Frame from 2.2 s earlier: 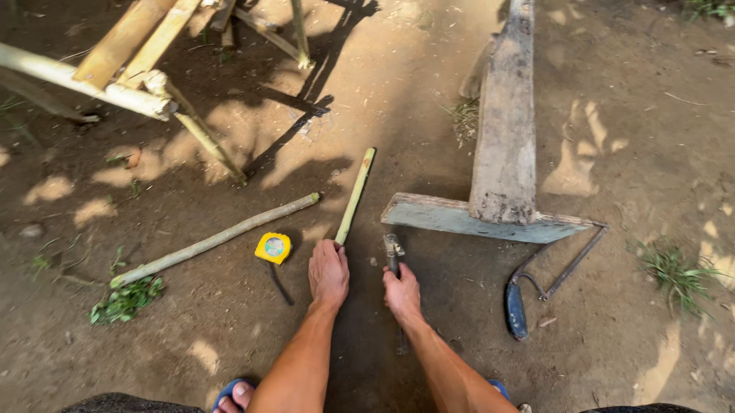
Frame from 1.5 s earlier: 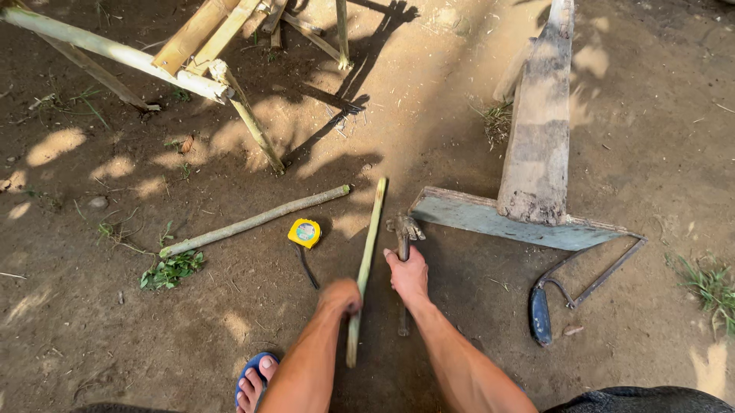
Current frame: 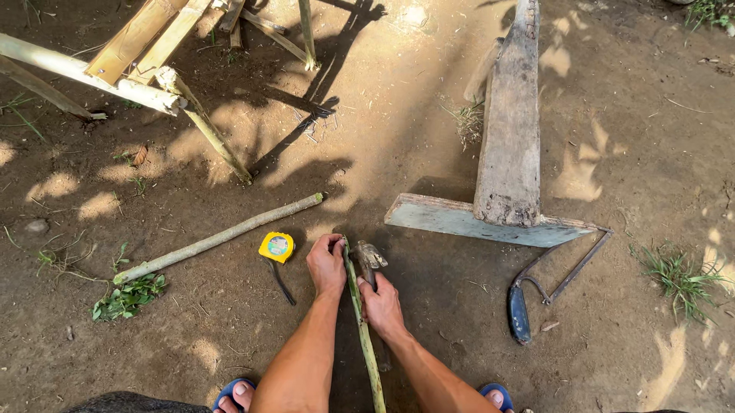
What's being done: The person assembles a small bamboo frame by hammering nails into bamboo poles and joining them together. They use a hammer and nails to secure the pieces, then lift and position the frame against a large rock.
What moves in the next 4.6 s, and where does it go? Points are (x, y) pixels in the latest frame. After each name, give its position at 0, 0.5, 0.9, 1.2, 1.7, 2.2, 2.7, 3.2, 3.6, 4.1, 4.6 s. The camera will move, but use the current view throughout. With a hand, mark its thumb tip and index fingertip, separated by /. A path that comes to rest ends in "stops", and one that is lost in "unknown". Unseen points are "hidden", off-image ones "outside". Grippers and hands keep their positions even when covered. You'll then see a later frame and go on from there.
claw hammer: (374, 296) (375, 293) (376, 292) (377, 293) (375, 291) (380, 280) (380, 269) (381, 263) (377, 263) (378, 260) (380, 266)
right hand: (359, 279)/(363, 289) (361, 277)/(365, 289) (362, 276)/(365, 287) (363, 274)/(366, 287) (362, 274)/(365, 286) (367, 260)/(367, 268) (363, 250)/(367, 247) (367, 246)/(367, 252) (361, 245)/(367, 248) (362, 241)/(367, 245) (365, 250)/(370, 248)

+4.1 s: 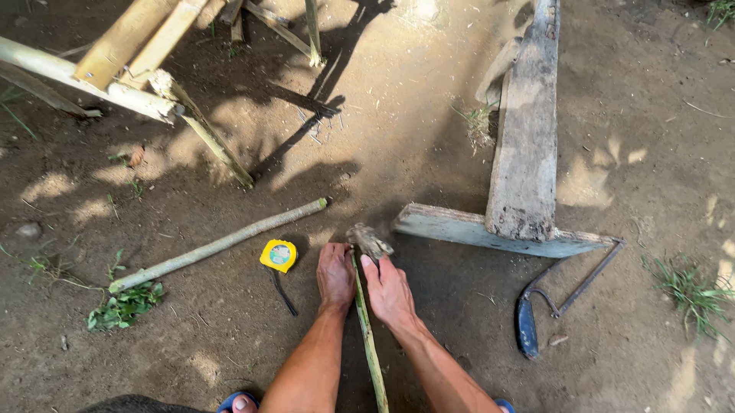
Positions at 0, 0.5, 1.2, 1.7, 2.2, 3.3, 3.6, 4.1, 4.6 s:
claw hammer: (382, 275) (384, 281) (387, 284) (379, 304) (381, 304) (383, 277) (385, 279) (386, 280) (397, 257)
left hand: (349, 252)/(348, 246) (355, 255)/(349, 248) (349, 250)/(348, 244) (346, 256)/(350, 246) (346, 248)/(347, 245) (349, 252)/(348, 249) (347, 254)/(348, 251) (352, 253)/(349, 250) (361, 275)/(346, 268)
right hand: (367, 256)/(371, 259) (369, 264)/(374, 261) (371, 265)/(374, 267) (367, 281)/(371, 278) (367, 276)/(371, 280) (368, 256)/(373, 252) (367, 256)/(371, 259) (369, 260)/(372, 260) (378, 247)/(374, 256)

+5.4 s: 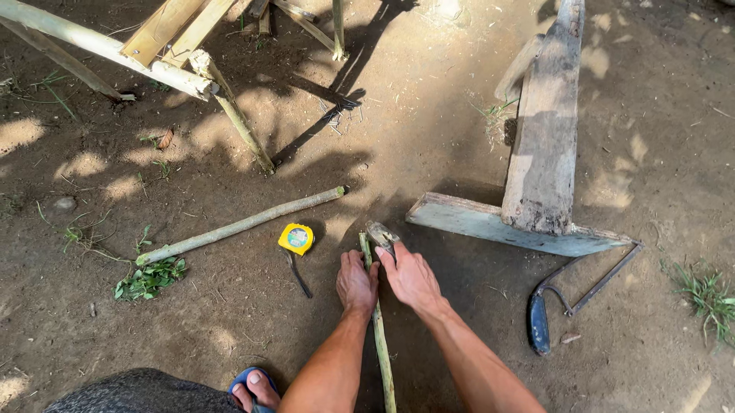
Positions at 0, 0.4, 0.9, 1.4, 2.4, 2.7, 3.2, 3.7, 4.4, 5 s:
pale green bamboo stick: (378, 325) (379, 327) (378, 327) (378, 323) (358, 283) (354, 246) (326, 189) (320, 184) (336, 182) (322, 213)
small metal nail: hidden hidden hidden hidden hidden hidden hidden hidden (361, 168) (377, 252)
left hand: (376, 265)/(361, 258) (377, 268)/(360, 258) (377, 267)/(359, 259) (377, 267)/(359, 259) (349, 215)/(341, 215) (346, 222)/(345, 229) (326, 195)/(333, 196) (322, 187)/(324, 187) (346, 194)/(341, 185) (347, 237)/(335, 228)
right hand: (379, 248)/(390, 250) (380, 257)/(392, 256) (390, 258)/(393, 257) (387, 257)/(392, 255) (350, 266)/(352, 275) (351, 220)/(354, 229) (356, 158)/(352, 161) (343, 123)/(347, 116) (360, 164)/(355, 161) (382, 241)/(380, 241)

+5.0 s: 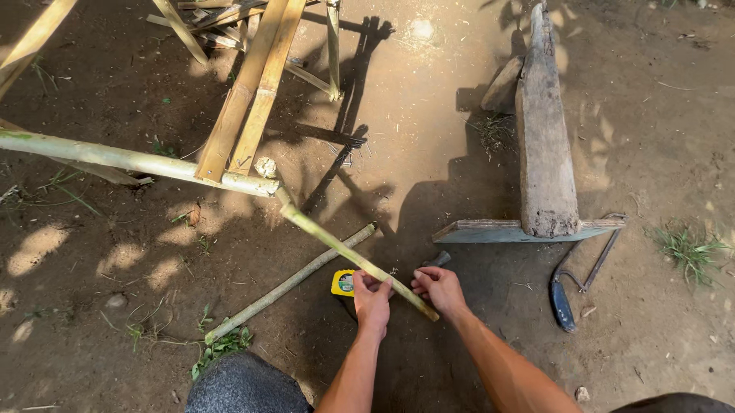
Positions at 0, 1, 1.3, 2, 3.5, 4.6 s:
pale green bamboo stick: (359, 262) (347, 352) (346, 347) stops
claw hammer: (441, 271) (441, 271) (441, 271) (441, 271) (469, 291) (480, 320)
small metal nail: (413, 283) (425, 315) (426, 315) (425, 317) (430, 320) (431, 318)
left hand: (389, 279)/(375, 272) (410, 328)/(404, 322) (430, 321)/(428, 311) (422, 317)/(421, 312) (430, 320)/(432, 316) (430, 319)/(433, 317)
right hand: (416, 273)/(413, 272) (426, 309)/(425, 306) (429, 312)/(426, 311) (437, 326)/(433, 316) (461, 294)/(462, 302) (474, 326)/(485, 333)

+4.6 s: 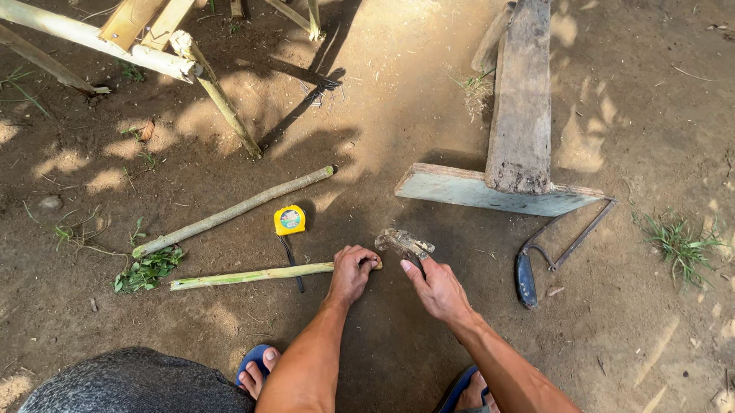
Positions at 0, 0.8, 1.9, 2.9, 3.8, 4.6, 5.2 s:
claw hammer: (424, 268) (417, 268) (421, 264) (416, 280) (416, 281) (424, 266) (414, 288)
right hand: (405, 261)/(420, 275) (397, 259)/(407, 265) (402, 267)/(405, 260) (400, 275)/(410, 280) (395, 275)/(408, 279) (400, 268)/(406, 274) (394, 280)/(407, 294)

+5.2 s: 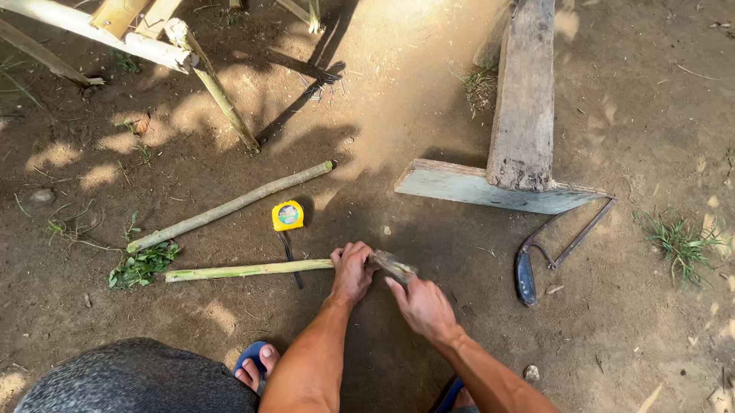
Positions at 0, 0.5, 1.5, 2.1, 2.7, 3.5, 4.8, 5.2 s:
pale green bamboo stick: (272, 267) (270, 268) (276, 270) (318, 268) (335, 205) outside outside outside
claw hammer: (412, 287) (421, 264) (423, 282) (412, 262) (361, 225) (321, 78) outside outside
left hand: (374, 267)/(374, 262) (362, 269)/(372, 249) (364, 270)/(371, 251) (399, 231)/(398, 210) (329, 148)/(325, 137) (258, 48)/(249, 45) outside outside
right hand: (393, 278)/(405, 292) (400, 265)/(401, 265) (407, 262)/(412, 275) (403, 249)/(407, 247) (337, 216)/(346, 207) (302, 41)/(316, 43) outside outside

